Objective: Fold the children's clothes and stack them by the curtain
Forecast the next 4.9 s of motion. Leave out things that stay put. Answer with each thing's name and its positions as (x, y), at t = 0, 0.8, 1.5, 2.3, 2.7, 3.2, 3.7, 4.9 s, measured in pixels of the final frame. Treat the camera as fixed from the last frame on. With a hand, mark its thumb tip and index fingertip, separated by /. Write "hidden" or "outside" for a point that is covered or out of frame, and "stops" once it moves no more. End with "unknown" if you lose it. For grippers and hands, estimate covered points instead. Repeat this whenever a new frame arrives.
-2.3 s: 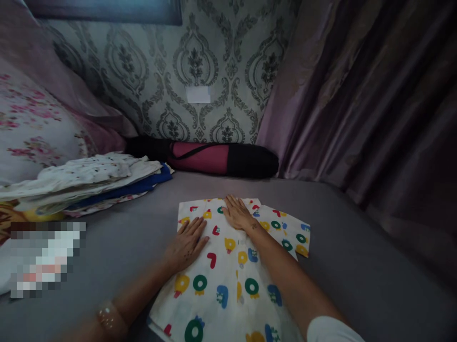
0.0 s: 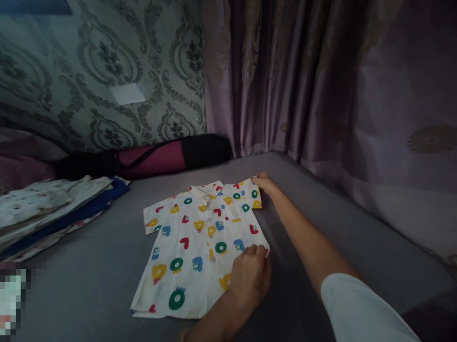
white child's shirt with colorful letters: (205, 244) (193, 246) (191, 244) (192, 246) (192, 246) (192, 246) (194, 250) (189, 247)
left hand: (264, 260)/(267, 261) (237, 276)/(238, 260) (250, 289)/(249, 256) (205, 251)/(203, 233) (200, 248)/(198, 234) (199, 249)/(198, 237) (151, 243)/(154, 238) (154, 257)/(154, 265)

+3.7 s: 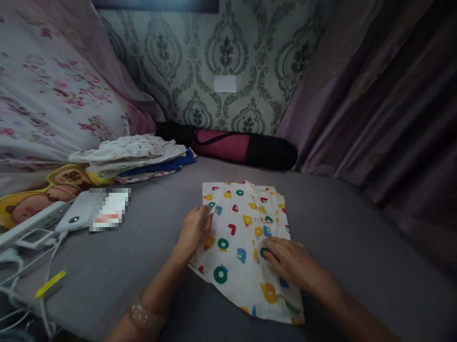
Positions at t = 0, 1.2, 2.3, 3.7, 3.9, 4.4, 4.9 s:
white child's shirt with colorful letters: (244, 242) (242, 237) (261, 245) (259, 241) stops
left hand: (211, 216)/(212, 212) (210, 228)/(208, 234) (239, 260)/(245, 254) (252, 269)/(249, 243) (229, 226)/(232, 220) (220, 217)/(222, 226) (211, 228)/(214, 219)

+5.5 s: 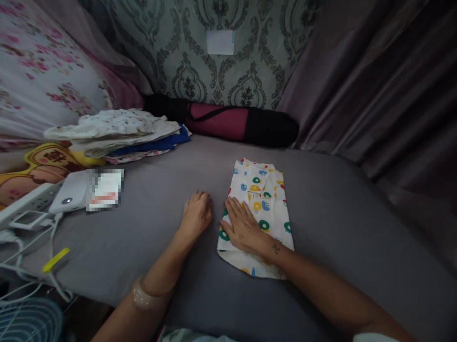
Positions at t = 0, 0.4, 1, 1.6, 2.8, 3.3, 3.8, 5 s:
white child's shirt with colorful letters: (256, 214) (256, 214) (256, 214) (256, 214) (256, 214) (261, 213) (261, 210) (259, 197)
left hand: (207, 203)/(212, 197) (208, 203)/(212, 197) (224, 208)/(226, 204) (229, 217)/(226, 208) (223, 227)/(236, 225) (226, 229)/(234, 233) (233, 225)/(239, 227) (228, 209)/(233, 206)
right hand: (221, 223)/(224, 204) (218, 242)/(219, 214) (216, 274)/(215, 240) (299, 227)/(294, 231) (293, 243)/(279, 234) (295, 247)/(279, 238) (292, 241)/(279, 234) (291, 225)/(283, 217)

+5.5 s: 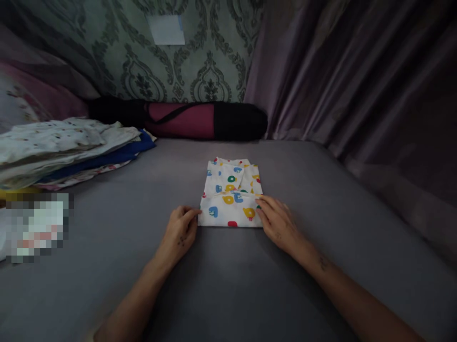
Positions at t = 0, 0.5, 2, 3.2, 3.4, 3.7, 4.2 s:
left hand: (196, 219)/(204, 213) (197, 218)/(204, 214) (193, 217)/(201, 214) (207, 225)/(211, 216) (207, 223)/(211, 217) (207, 218)/(211, 213) (203, 218)/(210, 212)
right hand: (259, 213)/(252, 203) (243, 219)/(239, 202) (208, 217)/(205, 198) (260, 226)/(254, 213) (263, 227)/(256, 218) (266, 220)/(257, 215) (273, 218)/(261, 213)

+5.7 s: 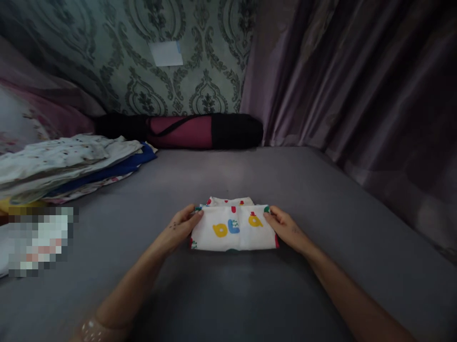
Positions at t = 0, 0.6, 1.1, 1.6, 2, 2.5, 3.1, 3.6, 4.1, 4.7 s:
left hand: (206, 211)/(205, 216) (205, 203)/(207, 202) (202, 204)/(198, 208) (201, 228)/(201, 216) (199, 229)/(204, 221) (205, 237)/(212, 225) (195, 231)/(204, 223) (192, 229)/(200, 223) (180, 224)/(187, 218) (185, 223)/(188, 220)
right hand: (262, 213)/(260, 217) (260, 203)/(258, 205) (266, 202)/(264, 208) (265, 230)/(266, 222) (256, 219)/(251, 213) unknown

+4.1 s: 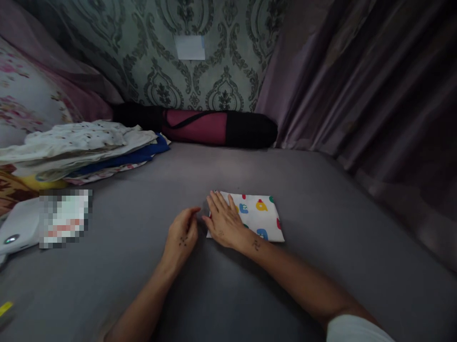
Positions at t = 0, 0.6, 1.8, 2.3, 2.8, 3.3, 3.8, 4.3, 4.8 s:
white child's shirt with colorful letters: (244, 217) (244, 217) (244, 217) (237, 206) (253, 203) (251, 199) (240, 199) (236, 211) (234, 212)
left hand: (196, 215)/(202, 211) (200, 215)/(201, 213) (228, 209)/(222, 210) (219, 198)/(217, 194) (211, 191)/(214, 193) (226, 200)/(227, 193) (222, 202)/(215, 194) (209, 199)/(200, 196) (205, 206)/(204, 201)
right hand: (204, 218)/(208, 199) (209, 218)/(207, 204) (243, 225)/(245, 199) (244, 228)/(236, 191) (261, 193)/(252, 186) (263, 190)/(250, 180) (270, 184)/(260, 181) (263, 215)/(274, 223) (262, 209)/(265, 213)

